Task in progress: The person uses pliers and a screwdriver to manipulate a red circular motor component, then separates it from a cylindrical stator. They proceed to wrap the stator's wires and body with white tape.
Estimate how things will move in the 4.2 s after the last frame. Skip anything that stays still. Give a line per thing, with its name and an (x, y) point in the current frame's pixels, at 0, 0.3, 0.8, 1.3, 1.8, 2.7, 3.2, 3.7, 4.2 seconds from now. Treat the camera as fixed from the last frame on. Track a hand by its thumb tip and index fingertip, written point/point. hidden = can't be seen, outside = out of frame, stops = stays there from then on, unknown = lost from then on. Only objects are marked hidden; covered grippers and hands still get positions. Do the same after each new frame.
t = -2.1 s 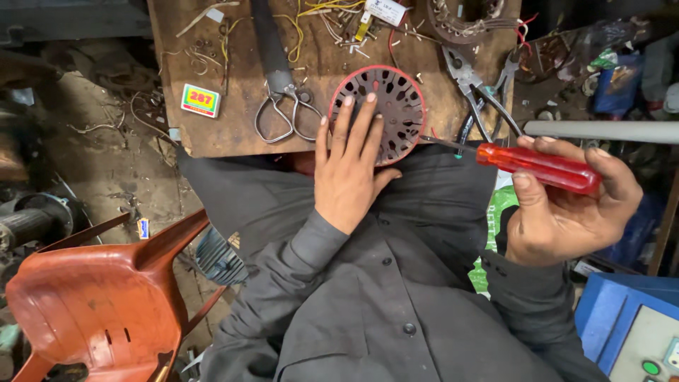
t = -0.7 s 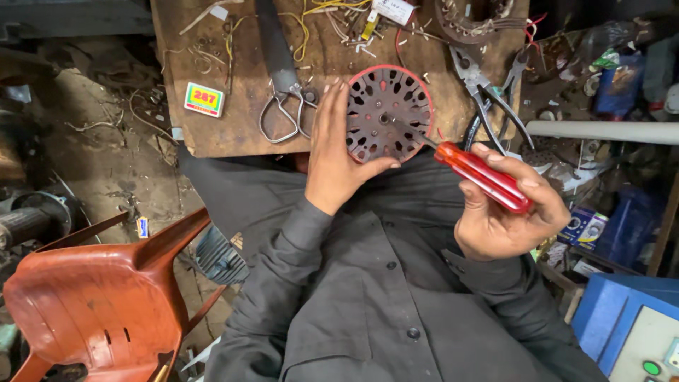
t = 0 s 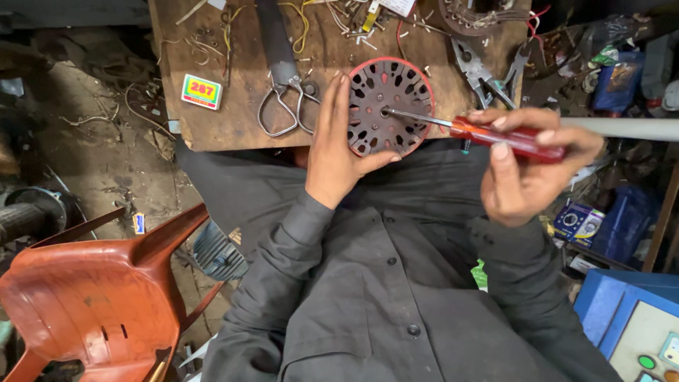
red-handled screwdriver: (477, 134) (476, 135) (474, 160) (399, 179) (434, 171) (499, 114) (489, 118) (476, 137) (469, 181)
right hand: (499, 140)/(547, 137) (502, 151)/(537, 125) (466, 167)/(459, 158) (394, 250)/(397, 239) (452, 223)/(454, 226) (542, 121)/(558, 110) (528, 129)/(552, 111) (511, 146)/(531, 137) (451, 192)/(450, 191)

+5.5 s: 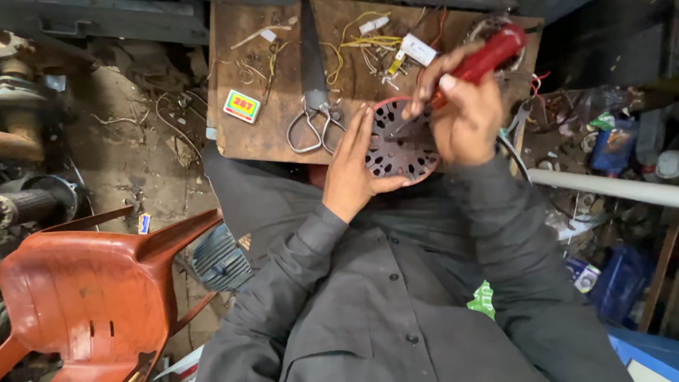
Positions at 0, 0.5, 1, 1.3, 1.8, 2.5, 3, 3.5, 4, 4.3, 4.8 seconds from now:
red-handled screwdriver: (460, 79) (490, 199) (474, 220) (525, 266) (429, 199) (472, 141) (459, 138) (456, 135) (452, 129) (451, 136) (456, 101)
left hand: (405, 183)/(367, 105) (403, 181)/(364, 104) (405, 181)/(364, 104) (402, 196)/(374, 117) (389, 187)/(379, 128) (402, 184)/(400, 137) (404, 189)/(403, 132) (415, 194)/(403, 137) (422, 194)/(401, 135) (410, 181)/(382, 131) (406, 195)/(423, 158)
right hand: (447, 84)/(453, 64) (458, 186)/(474, 174) (439, 201)/(458, 189) (453, 240)/(485, 212) (425, 211)/(438, 177) (470, 165)/(488, 131) (462, 161)/(468, 133) (460, 158)/(467, 129) (455, 153)/(467, 124) (452, 157)/(464, 130) (458, 132)/(468, 108)

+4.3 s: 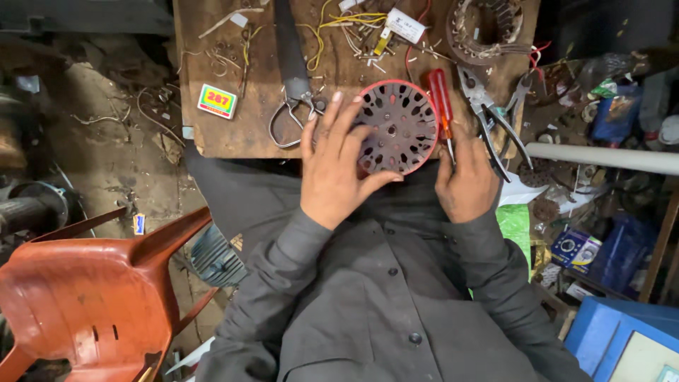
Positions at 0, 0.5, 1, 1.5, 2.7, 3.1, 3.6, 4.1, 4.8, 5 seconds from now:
red-handled screwdriver: (445, 123) (449, 84) (444, 85) stops
red round motor housing: (392, 127) (392, 127) (396, 122) (381, 105) (394, 180) (395, 153) (394, 125) (396, 118) stops
left hand: (401, 177)/(368, 124) (398, 190)/(414, 151) (403, 168)/(418, 141) (384, 149)/(345, 90) (351, 167)/(362, 157) (360, 149)/(364, 133) (361, 129)/(349, 110) (352, 123)/(350, 104) (353, 125)/(342, 104) (357, 132)/(339, 106)
right hand: (446, 147)/(457, 118) (451, 120)/(462, 94) (453, 127)/(462, 98) (453, 175)/(459, 158) (435, 171)/(428, 148) (430, 161)/(439, 137) (435, 123)/(436, 104) (480, 81)/(503, 46) (459, 61)/(494, 31) (458, 64)/(493, 34)

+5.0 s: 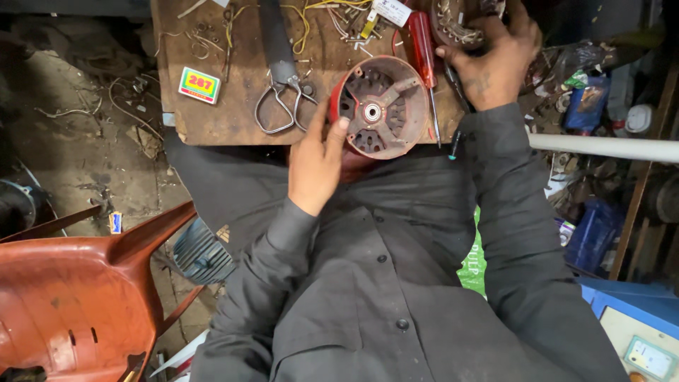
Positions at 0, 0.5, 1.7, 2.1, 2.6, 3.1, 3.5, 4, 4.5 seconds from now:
wound stator ring with wires: (467, 15) (547, 67) (383, 113) stops
left hand: (344, 124)/(325, 99) (342, 146)/(325, 124) (351, 116)/(338, 102) (352, 118)/(340, 100) (349, 123)/(338, 103) (357, 129)/(337, 102) (355, 131)/(336, 107) (356, 139)/(342, 75) (351, 148)/(361, 80)
right hand: (442, 55)/(474, 26) (480, 130)/(527, 107) (375, 168)/(395, 132) (375, 166)/(396, 130) (377, 166)/(395, 129) (377, 164)/(393, 128) (377, 162)/(393, 127) (429, 128)/(434, 72) (410, 148)/(405, 76)

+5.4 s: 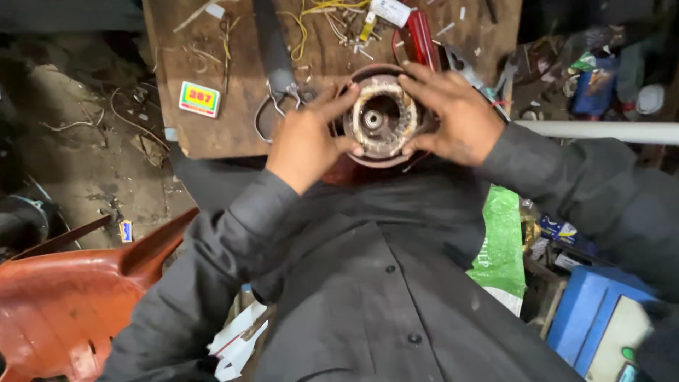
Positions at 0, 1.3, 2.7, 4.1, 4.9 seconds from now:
red round motor housing: (379, 115) (379, 115) (382, 123) (392, 126) (392, 128)
wound stator ring with wires: (382, 118) (390, 135) (380, 149) (387, 138) (379, 139)
left hand: (357, 153)/(355, 88) (381, 114)/(391, 93) (376, 195)/(336, 105) (380, 183)/(330, 115) (381, 165)/(331, 111)
right hand: (413, 152)/(405, 80) (410, 122)/(424, 94) (367, 183)/(378, 98) (367, 184)/(382, 154) (366, 172)/(364, 150)

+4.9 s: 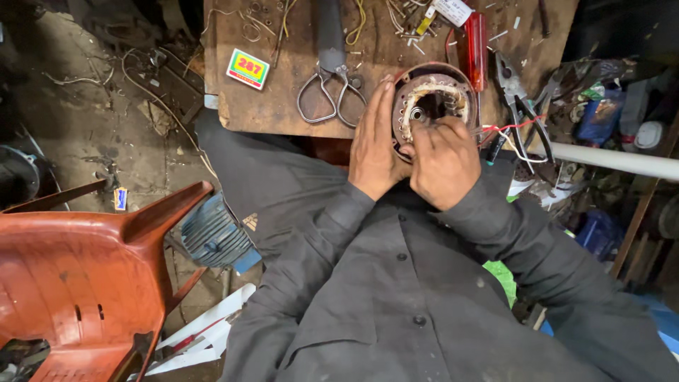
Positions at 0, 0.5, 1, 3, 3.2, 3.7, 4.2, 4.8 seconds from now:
red round motor housing: (433, 112) (433, 112) (424, 116) (314, 39) stops
wound stator ring with wires: (435, 110) (463, 144) (539, 197) (437, 115) stops
roll of white tape: hidden hidden hidden hidden (492, 207) (490, 162) (491, 175) (485, 178)
left hand: (418, 146)/(387, 83) (433, 166)/(397, 88) (406, 167)/(408, 158) (401, 198)/(398, 182) (459, 224)/(462, 175) (475, 213)/(481, 153) (459, 199)/(475, 183) (455, 198)/(468, 184)
right hand: (409, 146)/(412, 124) (480, 167)/(478, 143) (557, 220)/(544, 183) unknown

